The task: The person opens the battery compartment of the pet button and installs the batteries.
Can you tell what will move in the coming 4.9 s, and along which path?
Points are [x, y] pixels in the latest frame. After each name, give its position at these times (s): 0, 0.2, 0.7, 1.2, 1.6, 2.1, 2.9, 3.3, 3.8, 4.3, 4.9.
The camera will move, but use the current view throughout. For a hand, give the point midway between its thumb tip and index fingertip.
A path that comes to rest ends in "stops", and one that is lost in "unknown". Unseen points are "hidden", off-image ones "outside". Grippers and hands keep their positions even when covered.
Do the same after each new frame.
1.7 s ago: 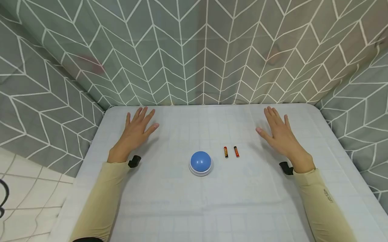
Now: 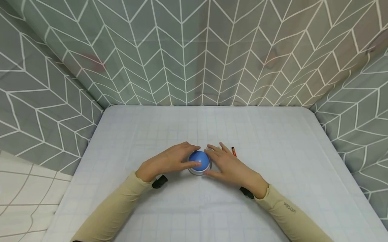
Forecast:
blue and white pet button: [199, 163] [199, 163] [201, 165] [201, 164] [200, 158] [202, 153] [202, 160] stops
right hand: [203, 164] [203, 165] [204, 165] [203, 165] [204, 160] [206, 159] [204, 153] [203, 165] stops

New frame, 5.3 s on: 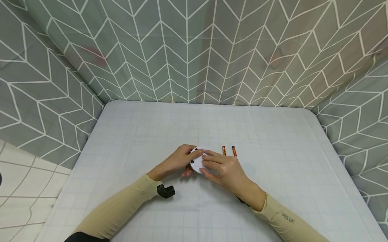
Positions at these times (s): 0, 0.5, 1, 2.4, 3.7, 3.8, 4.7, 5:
white battery cover: [198, 165] [198, 167] [201, 167] [200, 165] [210, 162] [220, 156] [245, 147] hidden
right hand: [202, 168] [201, 169] [205, 167] [202, 168] [210, 165] [219, 158] [240, 149] [232, 152]

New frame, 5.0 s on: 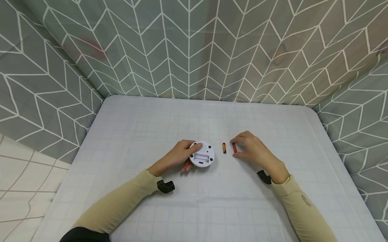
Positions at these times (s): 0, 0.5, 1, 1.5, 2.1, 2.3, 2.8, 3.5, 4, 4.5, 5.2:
red and orange battery: [235, 148] [234, 146] [233, 145] [223, 149] [212, 156] [212, 157] [207, 159] [202, 160] [202, 158] stops
right hand: [233, 150] [233, 149] [233, 148] [223, 152] [214, 157] [212, 158] [209, 161] [204, 163] [207, 159] stops

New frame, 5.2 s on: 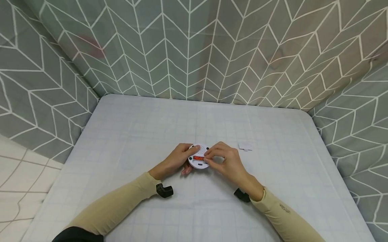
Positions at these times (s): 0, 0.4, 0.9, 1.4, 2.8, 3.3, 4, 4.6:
red and orange battery: hidden hidden [221, 149] [222, 153] [216, 150] [206, 156] [199, 161] hidden
right hand: [203, 161] [214, 149] [221, 147] [221, 152] [214, 153] [205, 158] [196, 164] [192, 169]

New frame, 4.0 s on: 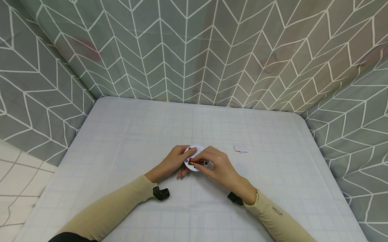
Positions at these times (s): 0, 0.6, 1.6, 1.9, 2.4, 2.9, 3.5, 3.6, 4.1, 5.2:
right hand: [192, 165] [189, 170] [191, 171] [191, 171] [193, 171] [206, 156] [221, 147] [226, 145] [236, 149] [236, 150]

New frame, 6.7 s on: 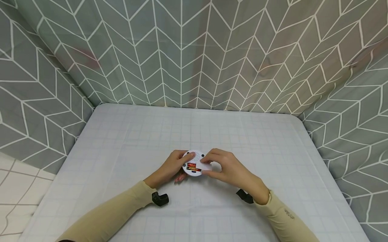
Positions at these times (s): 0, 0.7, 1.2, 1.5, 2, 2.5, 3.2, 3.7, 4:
white battery cover: [203, 166] [197, 169] [194, 168] stops
right hand: [201, 170] [194, 173] [193, 173] [192, 172] [193, 170] [194, 161] stops

